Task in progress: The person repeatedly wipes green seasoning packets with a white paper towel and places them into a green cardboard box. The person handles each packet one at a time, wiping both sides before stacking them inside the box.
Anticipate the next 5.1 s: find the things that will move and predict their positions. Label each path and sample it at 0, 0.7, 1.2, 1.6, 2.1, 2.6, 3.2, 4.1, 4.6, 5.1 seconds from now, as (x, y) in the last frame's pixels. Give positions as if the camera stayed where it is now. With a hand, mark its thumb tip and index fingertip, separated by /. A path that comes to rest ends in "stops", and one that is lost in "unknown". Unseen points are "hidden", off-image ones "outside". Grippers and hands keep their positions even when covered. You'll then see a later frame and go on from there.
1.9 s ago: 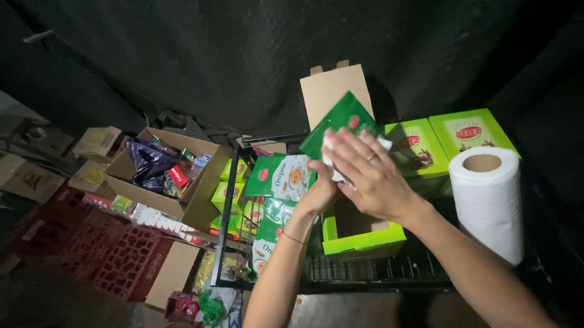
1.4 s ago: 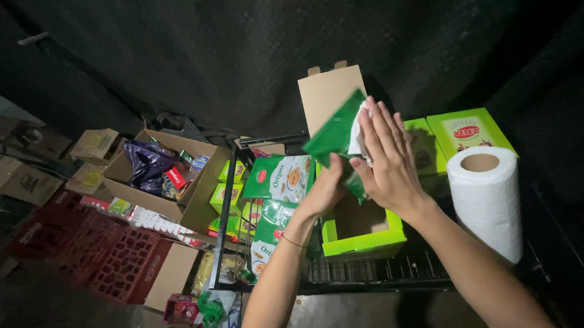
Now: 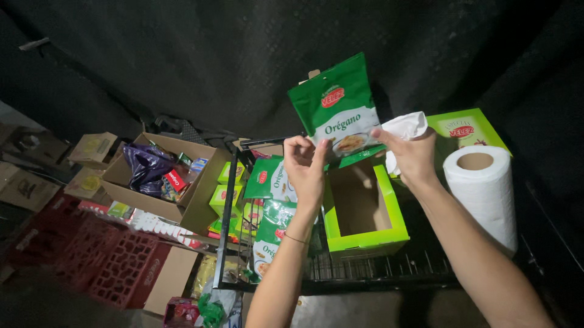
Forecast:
white paper towel: (403, 135) (375, 131) (369, 139) (367, 141) (367, 143) (368, 143) (367, 143) (365, 143) (386, 130) (379, 138)
green oregano packet: (338, 113) (339, 137) (351, 178) (353, 187) (359, 202) (356, 213) stops
green oregano packet: (274, 233) (274, 233) (274, 233) (274, 233) (274, 233) (274, 233) (291, 228) (264, 198) (330, 122) (315, 126)
left hand: (324, 146)/(305, 152) (323, 167)/(328, 143) (339, 220)/(346, 214) (352, 221)/(356, 216) (349, 212)/(353, 202) (314, 215)/(320, 192) (313, 265)/(271, 228) (246, 216)/(254, 223) (299, 131)/(305, 132) (278, 135)/(299, 119)
right hand: (372, 132)/(388, 138) (368, 138)/(379, 141) (369, 147)/(372, 141) (368, 151)/(368, 144) (366, 151)/(367, 145) (366, 152)/(367, 145) (366, 156)/(365, 142) (365, 156)/(365, 142) (388, 138)/(381, 137) (356, 149)/(362, 133)

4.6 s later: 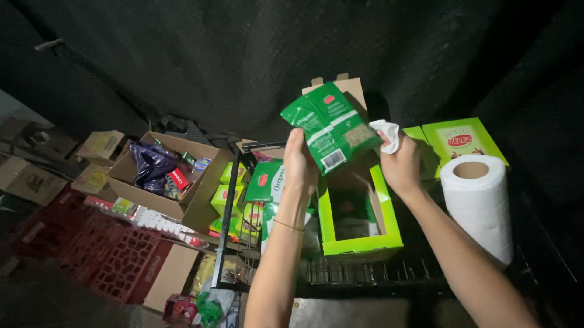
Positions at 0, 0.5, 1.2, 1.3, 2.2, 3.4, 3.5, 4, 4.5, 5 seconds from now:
white paper towel: (386, 136) (378, 144) (353, 145) (345, 152) (344, 147) (345, 148) (349, 146) (411, 136) (395, 139) (366, 125)
green oregano packet: (330, 128) (316, 132) (310, 135) (309, 134) (324, 137) (324, 133) (326, 130) (353, 111) (333, 137) (350, 145)
left hand: (301, 135)/(307, 136) (279, 138)/(300, 123) (289, 139)/(321, 124) (284, 139)/(317, 122) (302, 151)/(348, 140) (310, 150)/(340, 128) (302, 153)/(336, 126) (327, 149)/(306, 116) (313, 150)/(324, 137) (329, 152)/(332, 147)
right hand: (388, 144)/(381, 143) (355, 154)/(362, 139) (360, 154)/(347, 135) (358, 163)/(335, 145) (339, 171)/(341, 133) (326, 208)/(345, 134) (334, 180)/(344, 134) (373, 143)/(396, 122) (361, 149)/(382, 144) (370, 152)/(369, 122)

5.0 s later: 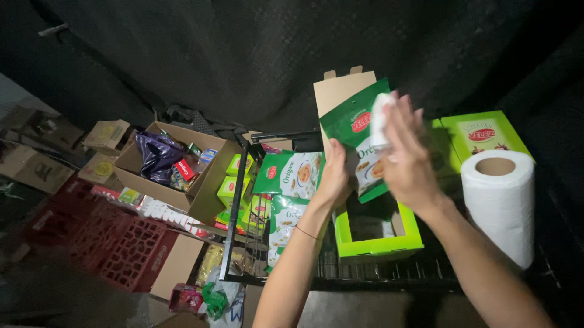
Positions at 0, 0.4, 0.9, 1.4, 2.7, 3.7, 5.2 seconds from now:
white paper towel: (381, 118) (348, 147) (351, 146) (351, 147) (358, 166) (420, 132) (385, 149)
green oregano packet: (365, 139) (374, 145) (356, 135) (339, 132) (314, 128) (334, 128) (366, 211)
left hand: (341, 147)/(342, 141) (342, 143)/(375, 126) (328, 144)/(362, 151) (312, 133)/(350, 123) (278, 135)/(317, 117) (292, 135)/(331, 122) (361, 215)/(354, 178)
right hand: (384, 147)/(385, 115) (340, 194)/(340, 143) (338, 208)/(347, 137) (337, 196)/(349, 133) (367, 174)/(345, 175) (415, 131)/(407, 136) (381, 139)/(377, 144)

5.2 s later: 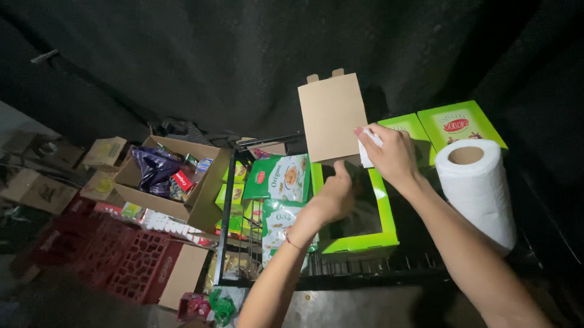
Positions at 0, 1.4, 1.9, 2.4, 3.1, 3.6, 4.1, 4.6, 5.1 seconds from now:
white paper towel: (368, 147) (367, 149) (367, 150) (366, 159) (391, 121) (358, 136) (331, 174) (358, 124) (325, 159)
green oregano packet: (277, 178) (281, 177) (267, 150) (318, 137) (322, 112) (318, 111) (320, 111) (331, 115) (316, 120)
left hand: (350, 212)/(342, 177) (270, 188)/(245, 181) (249, 143)/(237, 143) (283, 129)/(261, 124) (312, 128)/(326, 126) (310, 129)/(325, 120) (307, 133)/(328, 121) (320, 135)/(336, 122) (285, 139)/(340, 128)
right hand: (363, 137)/(359, 142) (358, 144)/(359, 151) (358, 142)/(358, 148) (339, 156)/(342, 150) (403, 124)/(412, 96) (373, 143)/(354, 140) (352, 172)/(323, 178) (367, 138)/(357, 120) (340, 170)/(313, 165)

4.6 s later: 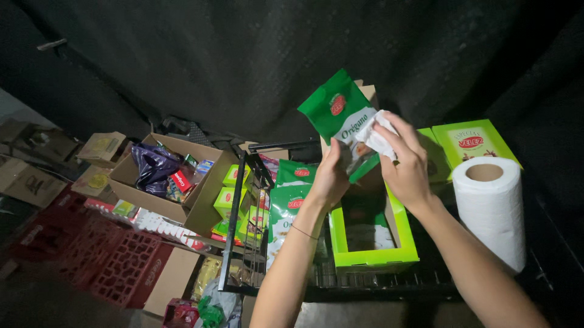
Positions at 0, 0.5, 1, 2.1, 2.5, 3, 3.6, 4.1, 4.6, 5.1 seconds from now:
white paper towel: (377, 135) (340, 167) (357, 139) (364, 131) (353, 148) (422, 138) (405, 144) (343, 161) (354, 141) (350, 154)
green oregano packet: (345, 125) (331, 128) (341, 128) (344, 138) (338, 139) (369, 119) (335, 134) (332, 132) (337, 134) (369, 142)
left hand: (335, 143)/(351, 132) (302, 146)/(354, 138) (311, 137)/(360, 141) (326, 140)/(357, 146) (303, 144)/(344, 128) (361, 156)/(343, 135) (323, 141)/(342, 137) (315, 144)/(353, 139) (308, 140)/(359, 133) (336, 144)/(377, 145)
right hand: (385, 149)/(376, 131) (355, 180)/(328, 173) (347, 181)/(356, 132) (344, 200)/(362, 130) (366, 166)/(342, 152) (389, 138)/(402, 124) (387, 142)/(399, 141) (360, 170)/(334, 165) (340, 192)/(348, 139) (342, 207)/(344, 161)

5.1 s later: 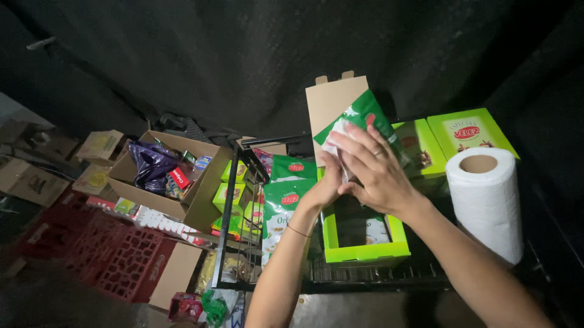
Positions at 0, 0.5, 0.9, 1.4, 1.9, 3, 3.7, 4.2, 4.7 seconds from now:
white paper towel: (339, 148) (355, 120) (351, 134) (405, 133) (412, 131) (378, 144) (374, 147) stops
green oregano packet: (359, 135) (330, 129) (324, 120) (348, 108) (320, 108) (363, 209) (361, 218) stops
green oregano packet: (280, 216) (280, 216) (280, 216) (280, 216) (280, 216) (280, 216) (280, 216) (292, 221) (291, 221)
left hand: (324, 138)/(368, 138) (320, 126)/(361, 132) (310, 129)/(319, 109) (332, 140)/(307, 136) (307, 131)/(295, 133) (353, 227)/(363, 208) (354, 237)/(362, 225) (286, 220)/(267, 230) (282, 217)/(272, 225)
right hand: (332, 202)/(334, 155) (335, 195)/(355, 122) (353, 161)/(345, 139) (376, 134)/(393, 133) (386, 130)/(404, 125) (366, 144)/(376, 139) (362, 151)/(372, 143) stops

